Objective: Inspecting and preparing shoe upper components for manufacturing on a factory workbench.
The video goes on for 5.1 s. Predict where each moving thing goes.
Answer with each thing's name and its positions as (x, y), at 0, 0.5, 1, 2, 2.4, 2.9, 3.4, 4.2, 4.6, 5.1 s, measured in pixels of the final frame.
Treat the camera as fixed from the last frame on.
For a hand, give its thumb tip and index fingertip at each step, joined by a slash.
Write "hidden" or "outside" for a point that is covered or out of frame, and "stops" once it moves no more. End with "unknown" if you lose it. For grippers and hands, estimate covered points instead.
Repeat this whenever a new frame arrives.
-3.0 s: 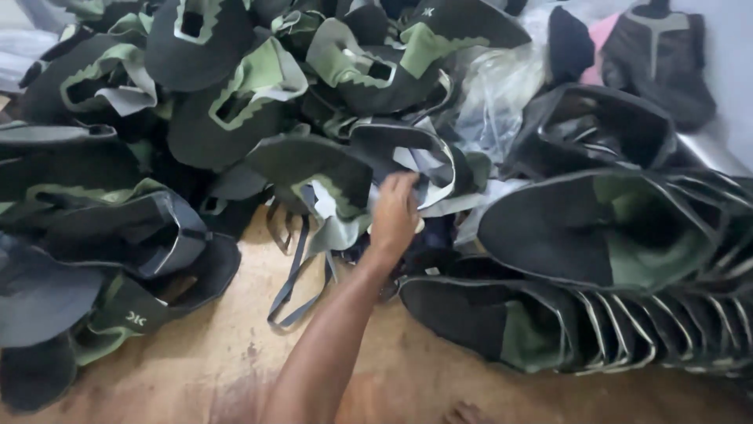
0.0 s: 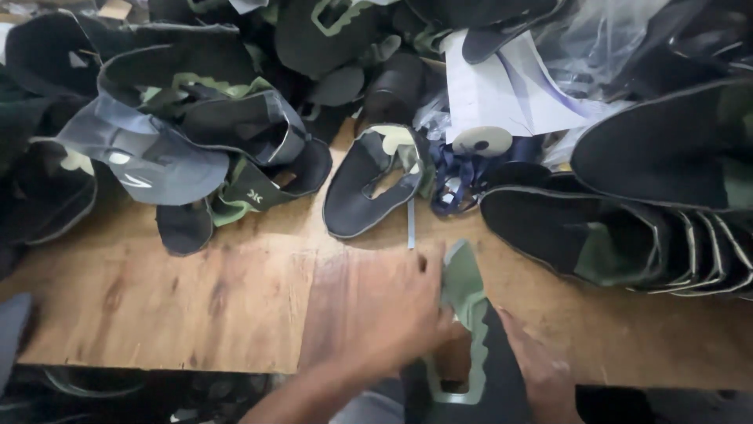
black and green shoe upper with grey lining: (471, 347) (490, 338) (493, 361) (583, 369) (531, 366) (500, 379) (475, 272) (491, 254) (485, 277) (468, 268)
left hand: (447, 311)/(438, 247) (445, 299)/(450, 278) outside (422, 373)/(452, 338) (482, 312)/(468, 250) (478, 294)/(501, 268) (449, 335)/(463, 315) (454, 294)/(461, 276) (453, 320)/(458, 302) (481, 325)/(474, 302)

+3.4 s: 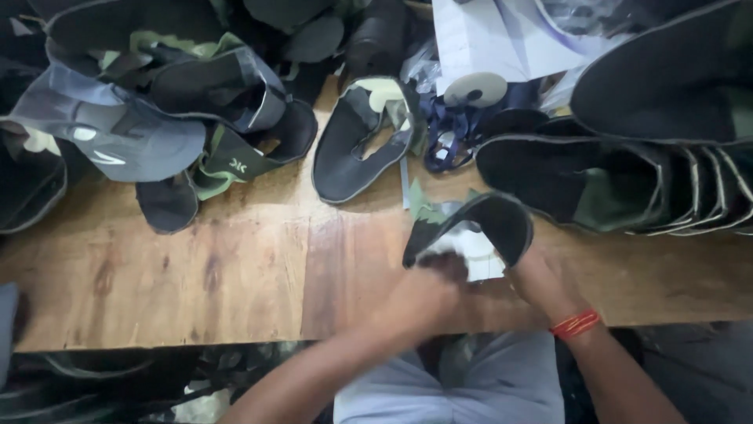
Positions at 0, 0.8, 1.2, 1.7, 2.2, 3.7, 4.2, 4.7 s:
black and green shoe upper with grey lining: (471, 230) (486, 210) (481, 234) (463, 227) (498, 203) (517, 254) (480, 244) (476, 239)
left hand: (448, 293)/(462, 272) (450, 253)/(457, 234) (449, 278)/(454, 261) (478, 281)/(470, 260) (481, 274)/(473, 245) (468, 270)/(473, 264) (444, 282)/(461, 271) (464, 260)/(462, 231)
right hand: (506, 266)/(512, 259) (484, 260)/(492, 231) (482, 262)/(490, 254) (456, 244)/(452, 237) (476, 238)/(477, 231) (479, 285)/(467, 254) (489, 285)/(480, 253) (491, 275)/(483, 245)

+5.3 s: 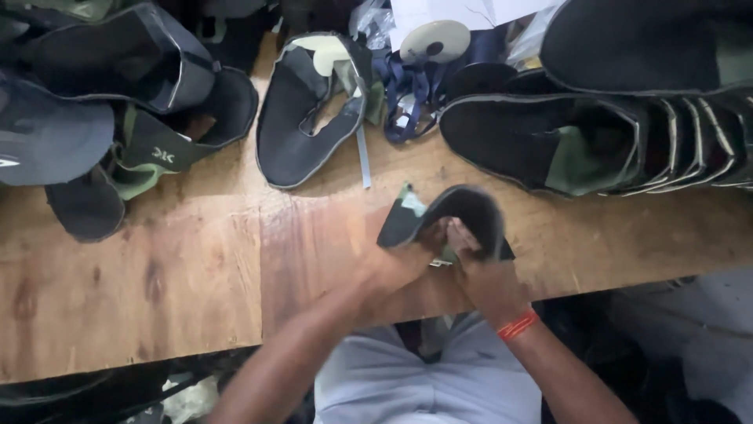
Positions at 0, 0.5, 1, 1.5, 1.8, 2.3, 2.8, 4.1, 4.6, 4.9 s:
black and green shoe upper with grey lining: (447, 220) (453, 222) (454, 234) (454, 222) (461, 215) (400, 212) (396, 220) (404, 213) (404, 218) (408, 230)
left hand: (441, 224)/(440, 227) (425, 258)/(440, 241) (444, 253)/(453, 232) (416, 292)/(423, 280) (431, 272)/(446, 251) (412, 210)/(420, 198) (410, 229)/(419, 203) (412, 217)/(413, 192) (401, 228)/(418, 197) (406, 247)/(403, 215)
right hand: (461, 255)/(450, 220) (462, 256)/(450, 231) (460, 271)/(447, 234) (449, 233)/(442, 232) (463, 238)/(461, 218) (430, 255)/(429, 222) (430, 239)/(436, 220) (442, 241)/(442, 234) (432, 253)/(440, 247) (427, 262)/(441, 251)

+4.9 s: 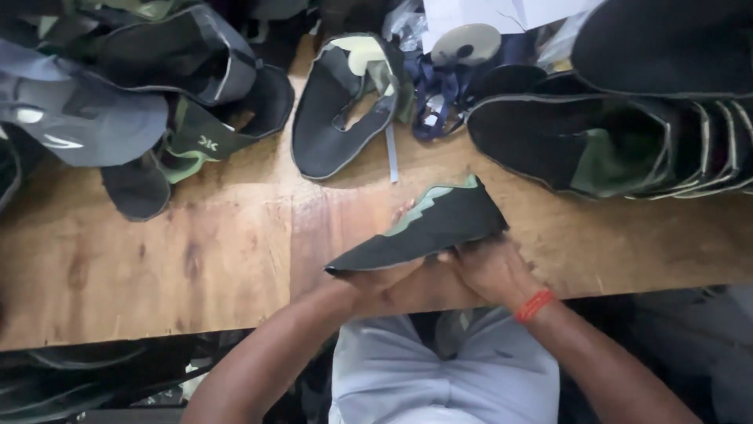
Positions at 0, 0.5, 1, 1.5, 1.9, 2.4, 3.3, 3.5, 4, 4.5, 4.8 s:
black and green shoe upper with grey lining: (429, 228) (426, 225) (434, 239) (423, 235) (436, 204) (483, 226) (487, 223) (489, 222) (492, 229) stops
left hand: (427, 245)/(425, 213) (422, 238)/(425, 214) (423, 275)/(426, 254) (453, 289)/(447, 250) (447, 242)/(430, 200) (428, 234)/(439, 218) (436, 237)/(435, 236) (431, 255)/(429, 252) (445, 254)/(441, 253) (433, 265)/(439, 248) (433, 282)/(443, 258)
right hand: (447, 261)/(461, 251) (446, 285)/(450, 243) (451, 258)/(455, 254) (455, 270)/(445, 248) (463, 249)/(457, 228) (454, 239)/(454, 216) (449, 231)/(463, 205) (468, 223)/(468, 200) (467, 226)/(467, 210) (482, 227)/(478, 212) (468, 234)/(470, 219)

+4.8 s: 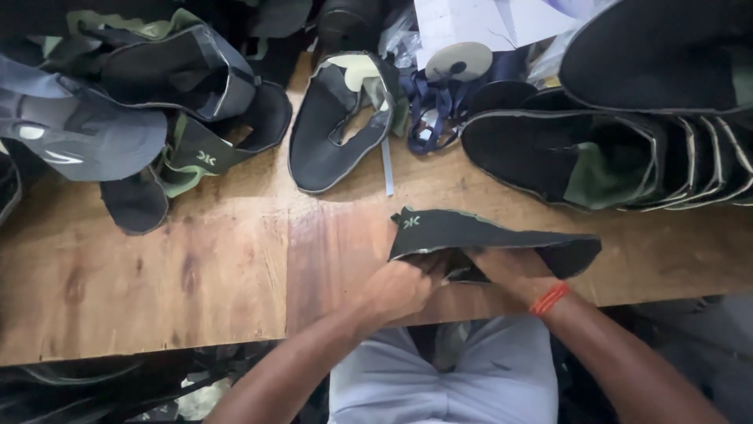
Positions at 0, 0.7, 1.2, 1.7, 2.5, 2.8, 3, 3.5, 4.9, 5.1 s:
left hand: (431, 288)/(441, 265) (429, 280)/(430, 260) (434, 278)/(432, 245) (431, 255)/(431, 233) (426, 254)/(424, 252) (425, 270)/(418, 270) (428, 267)/(422, 266) (430, 276)/(435, 257) (424, 264)/(433, 239) (421, 255)/(429, 234)
right hand: (464, 241)/(466, 227) (458, 275)/(451, 249) (455, 287)/(449, 237) (453, 256)/(454, 236) (464, 243)/(462, 221) (470, 250)/(460, 222) (470, 249)/(462, 226) (482, 244)/(471, 220) (463, 259)/(454, 235) (470, 261)/(461, 243)

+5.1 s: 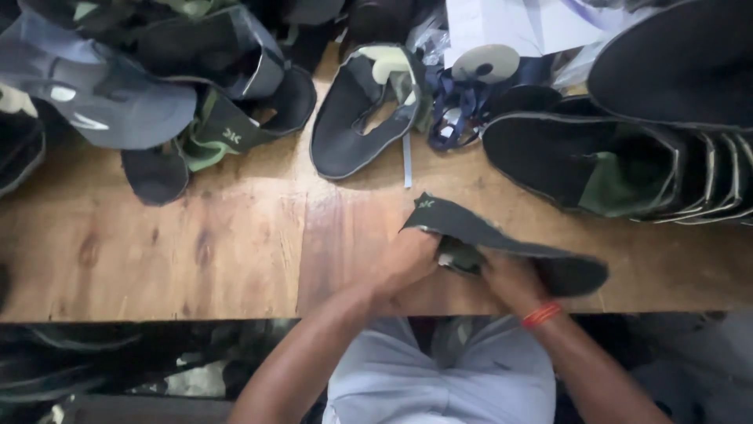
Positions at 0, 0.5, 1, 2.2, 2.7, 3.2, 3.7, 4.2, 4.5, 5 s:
black and green shoe upper with grey lining: (500, 244) (504, 249) (497, 247) (502, 246) (499, 249) (492, 235) (495, 230) (496, 234) (496, 239) (521, 209)
left hand: (438, 253)/(448, 232) (430, 265)/(442, 252) (430, 268)/(444, 251) (422, 286)/(432, 269) (431, 295)/(435, 276) (438, 279)/(432, 267) (443, 272)/(451, 248) (432, 282)/(453, 261) (425, 247)/(438, 208) (428, 240)/(426, 209)
right hand: (484, 263)/(476, 245) (494, 255)/(489, 237) (491, 261)/(482, 239) (482, 274)/(476, 243) (481, 301)/(476, 261) (464, 281)/(463, 247) (463, 249)/(450, 227) (460, 253)/(448, 235) (430, 280)/(425, 248) (435, 285)/(444, 241)

